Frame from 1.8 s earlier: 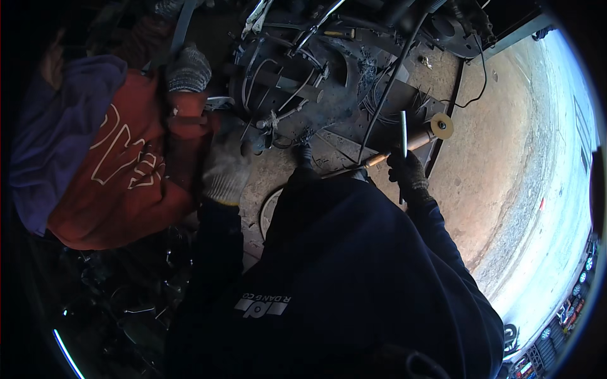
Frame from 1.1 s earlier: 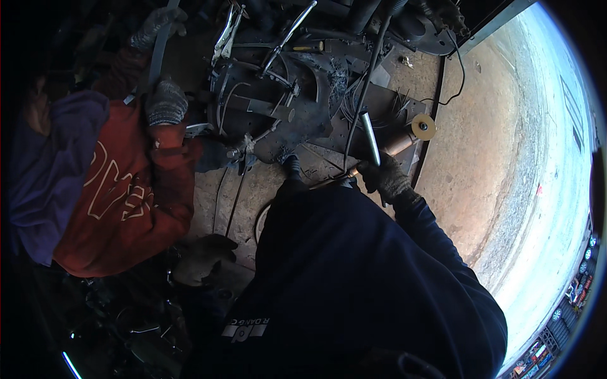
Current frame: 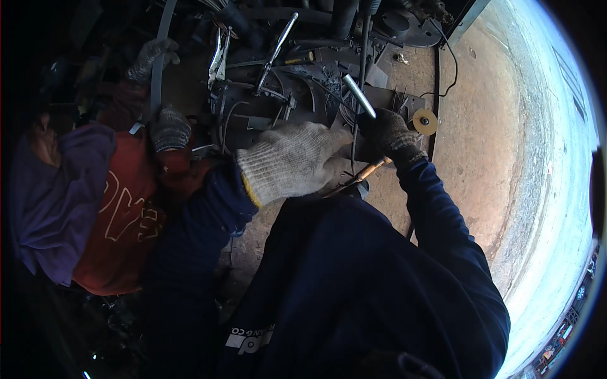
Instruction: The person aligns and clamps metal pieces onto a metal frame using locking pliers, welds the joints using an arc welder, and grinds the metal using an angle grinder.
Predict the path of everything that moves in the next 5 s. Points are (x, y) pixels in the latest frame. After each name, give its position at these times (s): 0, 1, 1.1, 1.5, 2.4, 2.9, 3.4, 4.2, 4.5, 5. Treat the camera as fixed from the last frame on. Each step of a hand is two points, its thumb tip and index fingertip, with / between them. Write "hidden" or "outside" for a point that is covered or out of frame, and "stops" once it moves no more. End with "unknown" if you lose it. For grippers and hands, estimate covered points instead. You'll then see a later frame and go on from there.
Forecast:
short silver steel pipe: (366, 104) (370, 95) (372, 96) (378, 91) (383, 93) (389, 99) (413, 140) (369, 108) (362, 113) (345, 128)
left hand: (345, 169)/(346, 148) (330, 116)/(333, 103) (330, 118)/(332, 104) (331, 118)/(333, 101) (339, 116)/(343, 96) (336, 109)/(342, 90) (326, 104)/(333, 86) (301, 90)/(324, 76) (300, 95)/(320, 79) (308, 91)/(320, 86)
right hand: (360, 121)/(365, 120) (357, 106)/(361, 107) (361, 106)/(362, 107) (364, 103)/(362, 107) (369, 102)/(370, 105) (377, 98)/(376, 104) (414, 147)/(411, 143) (370, 119)/(371, 114) (365, 122)/(364, 120) (344, 136)/(344, 137)

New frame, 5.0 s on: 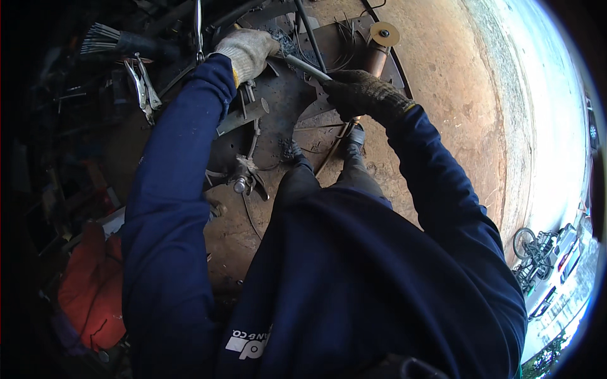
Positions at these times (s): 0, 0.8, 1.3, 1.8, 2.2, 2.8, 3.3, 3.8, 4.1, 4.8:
short silver steel pipe: (321, 76) (319, 85) (325, 85) (320, 91) (310, 99) (312, 93) (310, 100) (305, 103) stops
left hand: (259, 62)/(268, 50) (267, 54)/(285, 54) (266, 55)/(281, 54) (267, 54)/(281, 56) (270, 58)/(282, 60) (270, 63)/(285, 63) stops
right hand: (326, 83)/(324, 85) (319, 92)/(321, 91) (328, 92)/(328, 97) (322, 99)/(322, 96) (305, 109)/(312, 98) (315, 106)/(314, 116) (309, 109)/(306, 116) (301, 114)/(306, 109) (299, 113)/(299, 115) (297, 118)/(300, 112)

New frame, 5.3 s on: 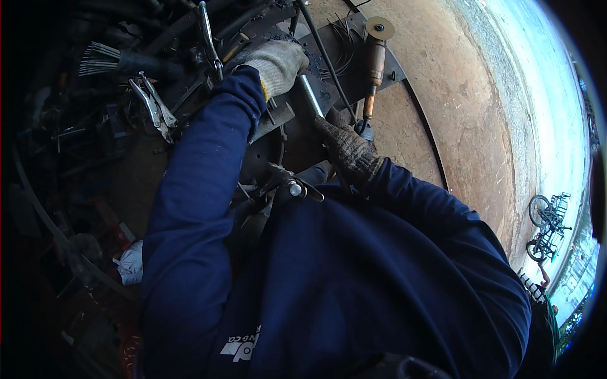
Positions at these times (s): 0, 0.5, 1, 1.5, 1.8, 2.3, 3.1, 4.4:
short silver steel pipe: (316, 108) (316, 108) (315, 109) (312, 108) (330, 110) (416, 114) (320, 64) (254, 52)
thin steel rod: hidden hidden hidden hidden (297, 74) (276, 65) (201, 44) (197, 224)
left hand: (284, 70)/(294, 71) (284, 69)/(296, 70) (286, 70)/(296, 72) (285, 68)/(295, 69) (280, 67)/(291, 66) (296, 85)/(307, 79) (154, 29)/(152, 16) (179, 245)/(162, 238)
right hand: (312, 124)/(317, 115) (310, 125)/(314, 114) (310, 124)/(319, 105) (308, 126)/(316, 106) (329, 126)/(327, 127) (413, 126)/(410, 125) (338, 83)/(326, 62) (265, 69)/(269, 55)

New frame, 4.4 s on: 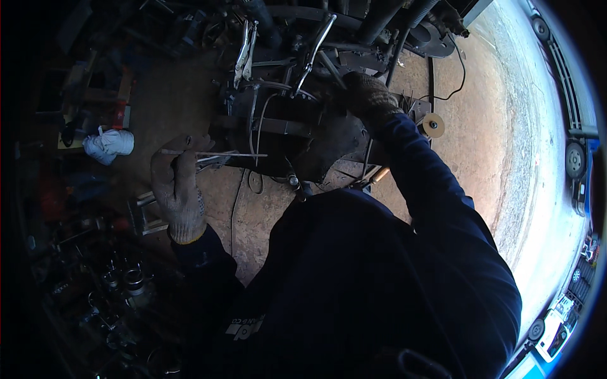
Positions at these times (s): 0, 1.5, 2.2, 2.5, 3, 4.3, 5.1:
thin steel rod: (214, 153) (289, 114) (425, 216) (427, 220) (419, 227) (403, 201) (390, 193)
curved thin steel rod: hidden hidden (428, 221) (428, 224) (420, 230) (408, 202) (395, 194)
left hand: (189, 156)/(184, 141) (275, 79)/(276, 61) (393, 227)/(403, 220) (402, 232)/(412, 226) (395, 242)/(399, 228) (415, 229)/(420, 210) (414, 188)/(411, 185)
right hand: (333, 94)/(343, 86) (350, 135)/(356, 120) (417, 233)/(418, 212) (416, 233)/(414, 216) (433, 231)/(448, 216) (392, 241)/(395, 226) (378, 237)/(371, 225)

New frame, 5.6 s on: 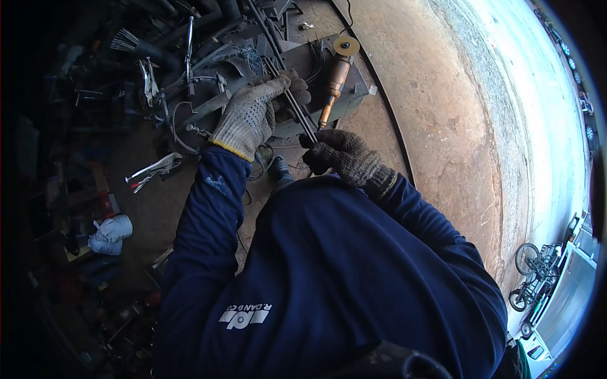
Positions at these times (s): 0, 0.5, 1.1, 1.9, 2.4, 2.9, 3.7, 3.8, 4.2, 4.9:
thin steel rod: (290, 100) (288, 103) (284, 123) hidden hidden hidden (157, 127) (152, 142) (124, 182) (163, 169)
curved thin steel rod: (295, 99) (293, 101) (287, 120) (299, 127) hidden hidden hidden hidden hidden hidden
left hand: (284, 78)/(293, 77) (266, 68)/(281, 69) (275, 112)/(286, 107) (227, 222)/(227, 216) (248, 284)/(247, 281) (179, 198)/(176, 194) (136, 169)/(134, 158) (118, 183)/(116, 170) (104, 191)/(104, 178) (146, 169)/(153, 162)
right hand: (315, 148)/(305, 145) (337, 138)/(307, 136) (310, 149)/(308, 148) (303, 135)/(308, 135) (290, 112)/(290, 109) (315, 108)/(317, 103) (319, 93)/(318, 91) (298, 81)/(297, 73) (159, 185)/(148, 143) (183, 183)/(179, 167)

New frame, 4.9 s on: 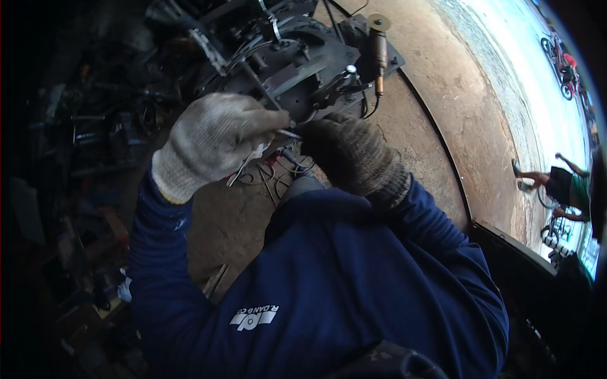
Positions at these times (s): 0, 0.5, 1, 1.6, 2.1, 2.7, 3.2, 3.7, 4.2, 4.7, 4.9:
thin steel rod: (287, 134) (268, 98) (272, 98) (281, 109) (278, 88) (281, 88) (271, 91) stops
left hand: (260, 137)/(285, 118) (254, 99)/(268, 90) (268, 102)/(279, 97) (272, 111)/(282, 107) (283, 115)/(293, 114) (283, 116)/(292, 113) (275, 114)/(284, 111) (283, 116)/(286, 112) stops
right hand: (312, 151)/(303, 132) (357, 167)/(362, 162) (331, 177)/(339, 172) (304, 143)/(310, 134) (300, 131)/(305, 120) (301, 130)/(304, 120) (296, 134)/(306, 119) (345, 174)/(353, 172) (325, 154)/(334, 147) (301, 141)/(309, 130) (296, 135)/(304, 126)

